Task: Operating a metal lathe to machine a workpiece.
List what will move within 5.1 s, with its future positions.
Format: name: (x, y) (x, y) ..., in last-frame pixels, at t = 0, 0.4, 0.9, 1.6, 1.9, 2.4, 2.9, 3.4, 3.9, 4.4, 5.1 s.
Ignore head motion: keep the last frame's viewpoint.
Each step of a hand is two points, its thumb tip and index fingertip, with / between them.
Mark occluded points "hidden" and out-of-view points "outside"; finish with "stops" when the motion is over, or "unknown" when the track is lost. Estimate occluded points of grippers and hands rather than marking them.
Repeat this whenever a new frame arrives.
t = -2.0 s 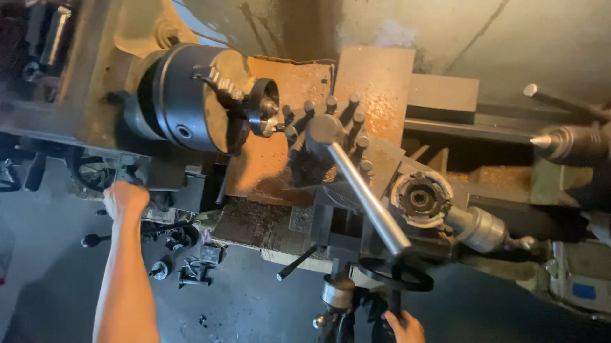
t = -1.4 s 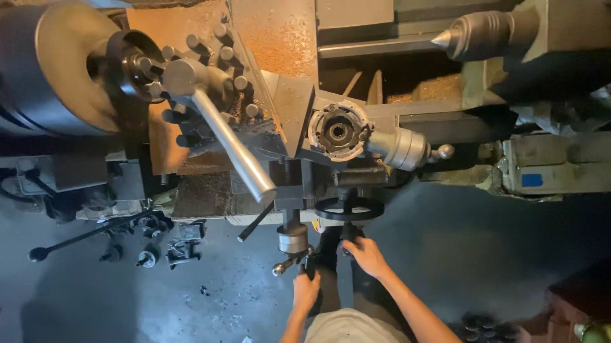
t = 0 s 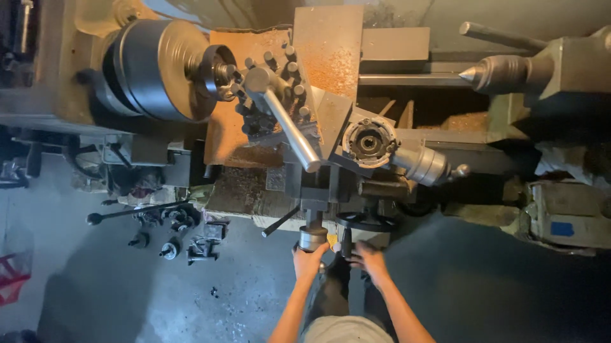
chrome cross-slide crank with black grip: (311, 259) (311, 254) (309, 255) (308, 256) (307, 257) (300, 259) (293, 255) stops
round steel lathe chuck: (164, 71) (164, 71) (164, 71) (164, 71) (164, 71) (164, 71) (164, 71) (164, 71) (164, 71) (211, 69) (215, 70)
short black switch lever: (120, 155) (120, 155) (120, 155) (120, 155) (120, 155) (120, 155) (120, 155) (170, 165) (108, 155) stops
left hand: (328, 244)/(311, 243) (321, 253)/(307, 241) (314, 256)/(294, 244) (310, 258)/(291, 255) (309, 258)/(289, 256) (323, 262)/(291, 237) (309, 231)/(302, 220) (192, 172)/(174, 169) (188, 114)/(171, 88) (229, 29)/(228, 24) (228, 29)/(228, 25)
right hand: (361, 248)/(356, 245) (369, 220)/(393, 224) (381, 218)/(388, 223) (386, 222)/(388, 226) (392, 222)/(393, 226) (415, 228)/(412, 233) (421, 232)/(414, 223) (373, 112)/(397, 117) (370, 116)/(400, 114) (374, 124)/(394, 119) (377, 122)/(397, 118)

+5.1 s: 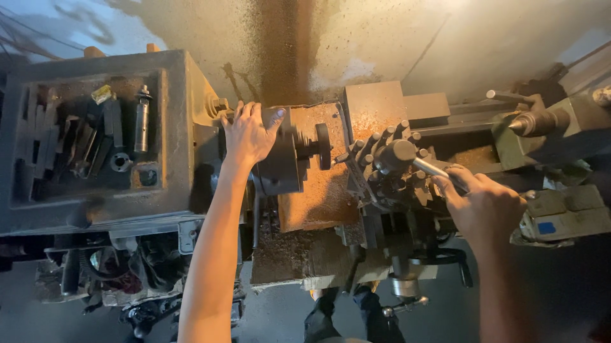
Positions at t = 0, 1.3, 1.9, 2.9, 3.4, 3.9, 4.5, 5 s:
black carriage handwheel: (437, 256) (385, 262) (381, 266) (372, 270) (374, 270) (370, 268) (376, 267) (376, 267)
round steel lathe chuck: (278, 151) (258, 168) stops
left hand: (282, 113)/(261, 107) (303, 317)/(288, 306) (385, 275)/(376, 287) (353, 278)/(345, 281) (346, 279)/(348, 285) (358, 276)/(353, 279) (371, 271)/(358, 274) (354, 275)/(356, 280)
right hand: (439, 178)/(454, 173) (423, 266)/(421, 267) (388, 274)/(390, 260) (388, 277)/(391, 269) (395, 277)/(396, 266) (388, 281)/(394, 279) (390, 278)/(396, 274) (397, 276)/(400, 269)

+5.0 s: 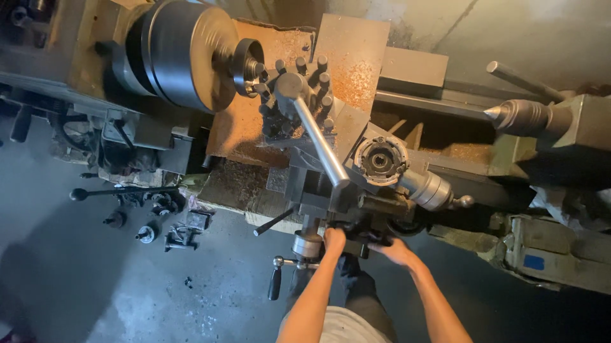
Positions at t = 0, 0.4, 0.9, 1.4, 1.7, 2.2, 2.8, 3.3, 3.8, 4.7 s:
left hand: (339, 233)/(340, 238) (352, 234)/(340, 234) (337, 231)/(337, 235) (334, 230)/(331, 231) (338, 230)/(331, 232) (343, 230)/(339, 232) (296, 247)/(278, 235) (308, 261)/(293, 255) (342, 247)/(340, 235) (347, 243)/(342, 238)
right hand: (364, 243)/(375, 240) (360, 246)/(371, 243) (361, 238)/(373, 235) (354, 238)/(367, 240) (354, 238)/(366, 240) (358, 238)/(365, 240) (362, 242)/(368, 239) (381, 232)/(383, 239) (379, 238)/(380, 245) (375, 240)/(376, 246)

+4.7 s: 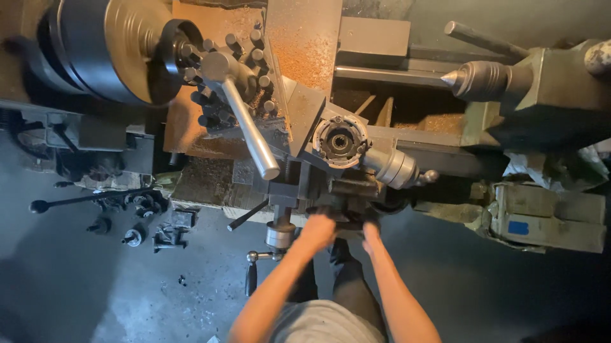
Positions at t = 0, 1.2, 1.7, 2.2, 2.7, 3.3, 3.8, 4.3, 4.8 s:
left hand: (336, 230)/(331, 225) (325, 223)/(323, 227) (337, 228)/(331, 226) (326, 224)/(321, 227) (342, 227)/(338, 226) (347, 233)/(341, 226) (281, 235)/(258, 228) (279, 259)/(257, 251) (335, 236)/(309, 224)
right hand: (367, 224)/(368, 230) (366, 221)/(366, 226) (357, 226)/(358, 230) (360, 224)/(361, 228) (356, 216)/(354, 221) (356, 215)/(356, 218) (353, 218)/(354, 218) (355, 222)/(354, 217) (343, 226)/(349, 218)

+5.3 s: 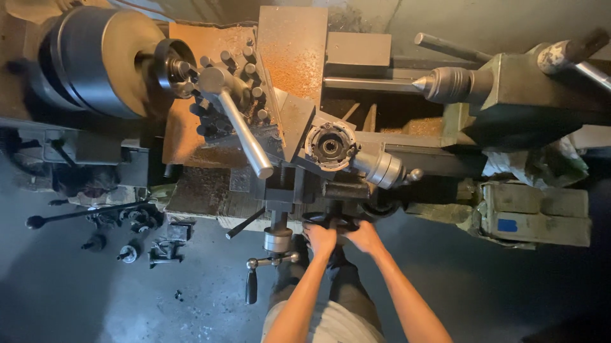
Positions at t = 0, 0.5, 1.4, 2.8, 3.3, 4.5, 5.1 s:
left hand: (333, 221)/(304, 225) (312, 227)/(312, 231) (312, 225)/(314, 229) (334, 225)/(323, 228) (318, 224)/(320, 228) (274, 251)/(273, 242) (285, 261)/(270, 255)
right hand: (338, 234)/(344, 226) (349, 232)/(359, 222) (337, 228)/(350, 223) (338, 234)/(348, 233) (336, 227)/(353, 222) (328, 228)/(344, 230) (324, 228)/(345, 231)

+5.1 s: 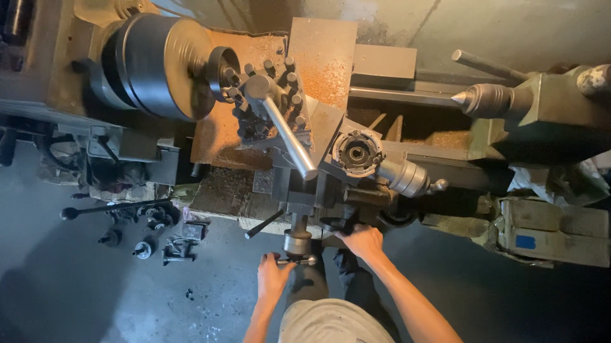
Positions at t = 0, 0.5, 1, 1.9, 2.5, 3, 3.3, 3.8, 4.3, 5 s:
black carriage handwheel: (351, 227) (351, 227) (346, 226) (339, 224) (343, 226) (348, 229) (345, 228) (348, 229) stops
left hand: (294, 263)/(279, 257) (292, 264)/(278, 262) (333, 239)/(329, 233) (347, 239)/(345, 231) (338, 239)/(335, 242) (331, 241)/(324, 240) (337, 237)/(335, 242) (340, 242)/(333, 242) (341, 241)/(339, 244) (342, 239)/(335, 237)
right hand: (335, 232)/(354, 237) (364, 223)/(364, 231) (367, 232)/(366, 234) (360, 228)/(358, 232) (365, 228)/(363, 232) (364, 222)/(362, 227) (367, 234)/(366, 239) (370, 236)/(369, 239) (370, 235)/(368, 238) (366, 225)/(367, 229)

